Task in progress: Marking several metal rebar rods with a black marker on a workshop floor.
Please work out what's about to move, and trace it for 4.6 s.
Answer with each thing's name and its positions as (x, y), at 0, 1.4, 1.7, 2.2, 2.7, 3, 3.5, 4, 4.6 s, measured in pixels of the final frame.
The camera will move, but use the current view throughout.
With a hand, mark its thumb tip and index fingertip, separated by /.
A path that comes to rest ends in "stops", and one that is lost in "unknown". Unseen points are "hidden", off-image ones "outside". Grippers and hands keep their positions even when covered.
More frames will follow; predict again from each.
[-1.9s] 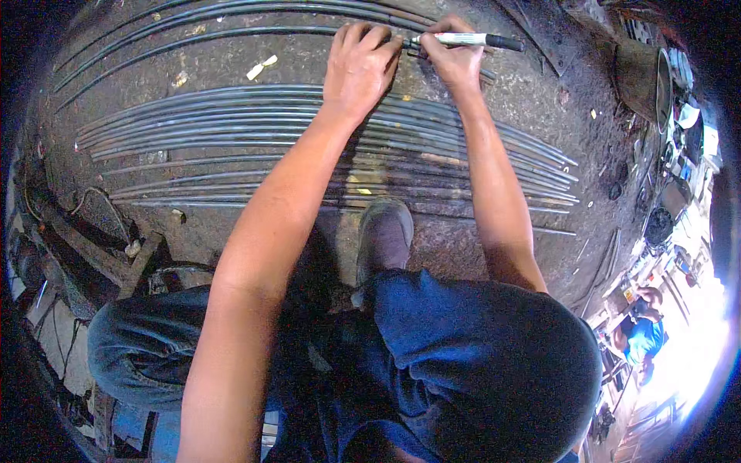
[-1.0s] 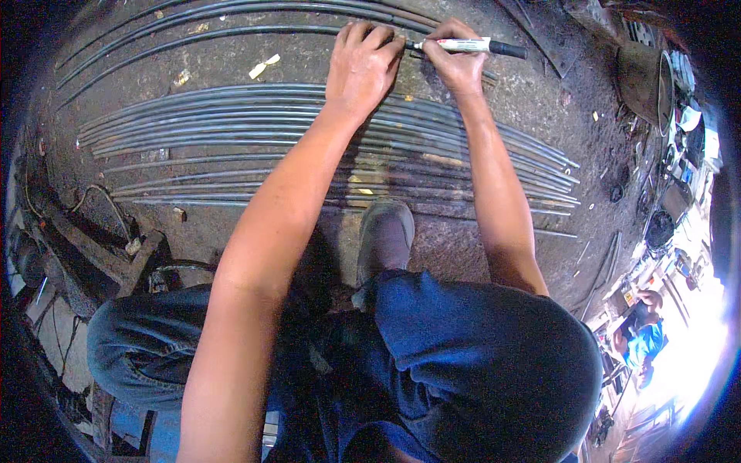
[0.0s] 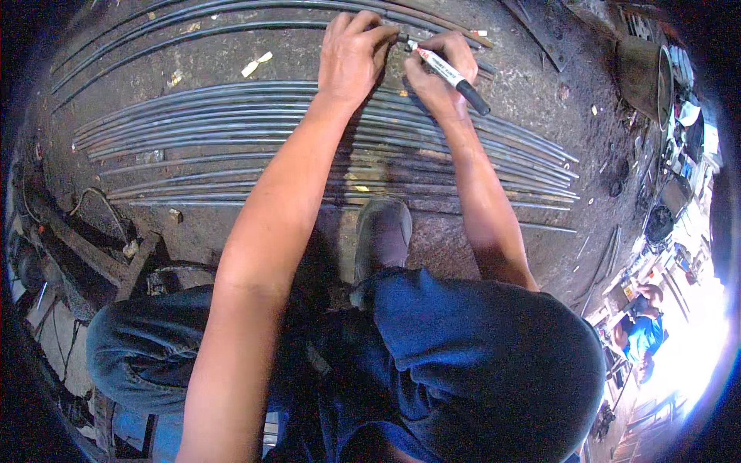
white marker with black cap: (450, 76) (488, 76) (443, 99) (377, 59) (353, 55) (369, 17) outside outside outside
long metal rebar rod: (276, 24) (276, 25) (264, 28) (247, 30) (233, 37) outside outside outside outside
left hand: (385, 45)/(396, 28) (388, 42)/(396, 27) (379, 39)/(374, 22) (139, 47)/(145, 62) (133, 49)/(133, 65) (95, 17)/(101, 30) (205, 46)/(187, 41) (214, 64)/(197, 57) (211, 150)/(203, 139)
right hand: (415, 50)/(427, 50) (444, 48)/(452, 35) (435, 84)/(434, 59) (378, 52)/(362, 26) (357, 48)/(330, 28) (368, 12)/outside outside outside outside

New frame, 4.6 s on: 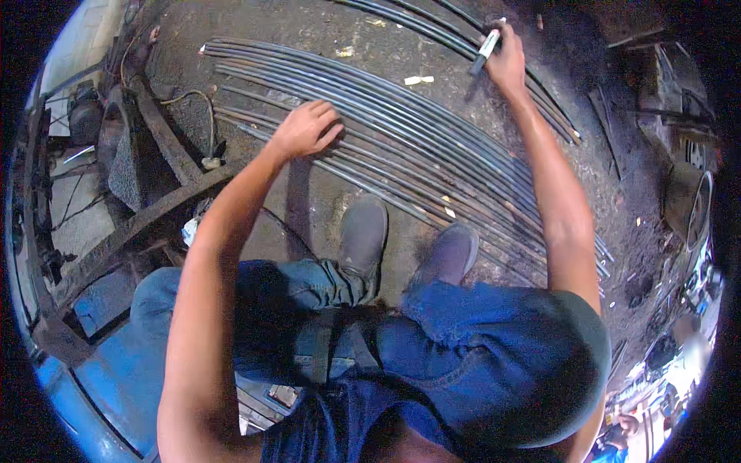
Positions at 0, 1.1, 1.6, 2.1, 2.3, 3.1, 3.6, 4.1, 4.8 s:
white marker with black cap: (487, 47) (560, 152) (542, 169) (564, 187) (572, 179) (401, 65) (392, 68) (417, 64) (439, 75)
long metal rebar rod: (368, 155) (490, 90) (489, 94) (500, 103) (513, 112) (528, 124) (515, 112) (509, 111) (517, 113)
short rusty metal gauge rod: (532, 133) (532, 133) (534, 142) (571, 147) (576, 136) (379, 46) (377, 51) (381, 52) (388, 53)
left hand: (339, 124)/(336, 111) (419, 64)/(421, 52) (409, 60)/(404, 50) (451, 79)/(451, 72) (484, 100)/(486, 92) (388, 76)/(383, 71) (371, 53)/(354, 43) stops
right hand: (484, 43)/(494, 25) (554, 141)/(564, 129) (548, 166)/(553, 147) (568, 171)/(580, 165) (572, 159)/(588, 154) (407, 60)/(399, 39) (407, 65)/(397, 44) (421, 57)/(419, 35) (437, 72)/(435, 50)

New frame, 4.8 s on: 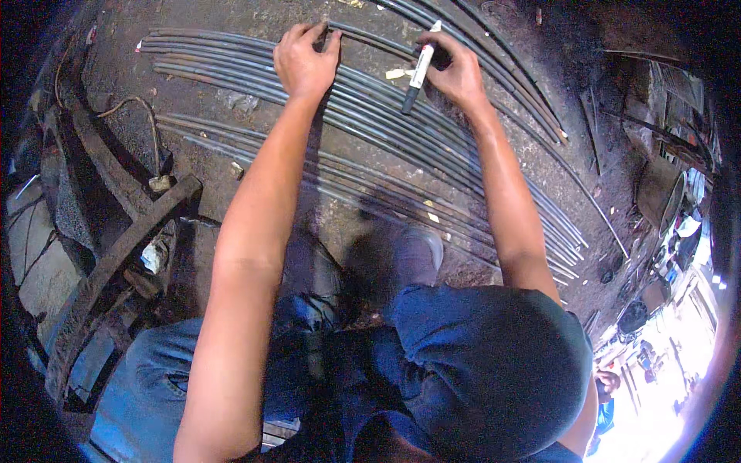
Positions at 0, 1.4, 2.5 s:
white marker with black cap: (421, 66) (471, 50) (470, 46)
short rusty metal gauge rod: (362, 39) (345, 35) (347, 36)
left hand: (338, 34)/(321, 27) (395, 60)/(405, 46) (397, 58)/(404, 43)
right hand: (419, 62)/(419, 37) (423, 51)/(435, 54) (429, 48)/(441, 50)

